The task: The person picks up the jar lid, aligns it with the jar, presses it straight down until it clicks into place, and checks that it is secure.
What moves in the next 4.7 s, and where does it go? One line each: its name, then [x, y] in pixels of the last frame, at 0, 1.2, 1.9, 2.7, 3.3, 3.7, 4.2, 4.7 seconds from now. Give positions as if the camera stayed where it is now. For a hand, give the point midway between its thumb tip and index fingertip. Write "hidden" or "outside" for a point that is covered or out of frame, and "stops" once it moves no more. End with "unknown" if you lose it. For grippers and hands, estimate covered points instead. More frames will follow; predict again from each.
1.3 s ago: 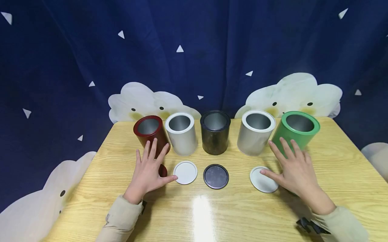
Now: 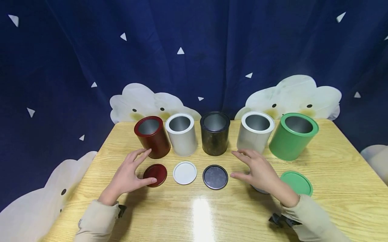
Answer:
left hand: [156, 165] [148, 167] [147, 172] [147, 174] [150, 175] stops
right hand: [233, 163] [190, 165] [174, 170] [168, 173] [167, 175] [166, 175] [164, 174] [164, 172]

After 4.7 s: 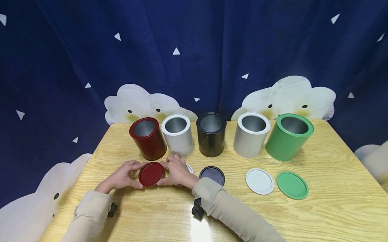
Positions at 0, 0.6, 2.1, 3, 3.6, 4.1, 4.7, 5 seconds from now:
dark red jar lid: [152, 174] [151, 172] [148, 159] [143, 143] [141, 131] [141, 125] [139, 123] [144, 124]
left hand: [148, 175] [147, 173] [140, 161] [136, 146] [133, 134] [133, 129] [133, 125] [138, 127]
right hand: [160, 174] [160, 171] [159, 158] [154, 143] [151, 130] [149, 125] [148, 123] [153, 123]

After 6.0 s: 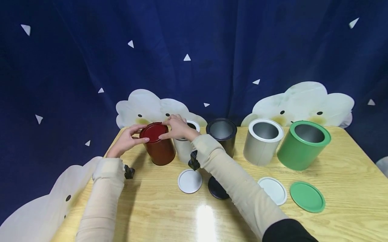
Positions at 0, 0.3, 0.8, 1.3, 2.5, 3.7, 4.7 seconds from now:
left hand: [150, 132] [150, 132] [150, 133] [150, 133] [142, 133] [163, 149] [180, 169]
right hand: [162, 130] [162, 130] [162, 131] [162, 131] [162, 130] [183, 147] [199, 170]

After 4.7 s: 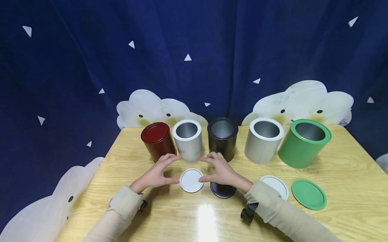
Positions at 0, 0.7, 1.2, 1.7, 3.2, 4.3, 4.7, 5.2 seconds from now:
white jar lid: [192, 180] [192, 180] [192, 180] [192, 180] [191, 177] [189, 171] [188, 167] [187, 160]
left hand: [182, 169] [184, 175] [184, 179] [188, 179] [186, 176] [185, 171] [182, 165] [179, 159]
right hand: [201, 170] [202, 180] [201, 179] [200, 179] [199, 177] [199, 170] [197, 165] [197, 160]

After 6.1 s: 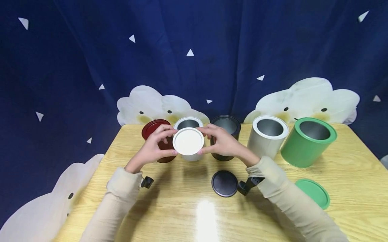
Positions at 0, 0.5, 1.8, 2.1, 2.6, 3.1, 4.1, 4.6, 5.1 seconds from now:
white jar lid: [189, 141] [189, 134] [189, 124] [190, 126] stops
left hand: [180, 142] [181, 135] [182, 126] stops
right hand: [198, 142] [199, 134] [198, 124] stops

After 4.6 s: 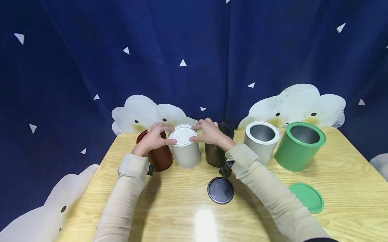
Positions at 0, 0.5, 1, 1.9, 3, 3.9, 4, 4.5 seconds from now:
left hand: [177, 136] [177, 135] [180, 140] [188, 155] [202, 172] [206, 179] stops
right hand: [192, 134] [194, 132] [203, 134] [220, 145] [235, 160] [235, 175] [234, 176] [234, 180]

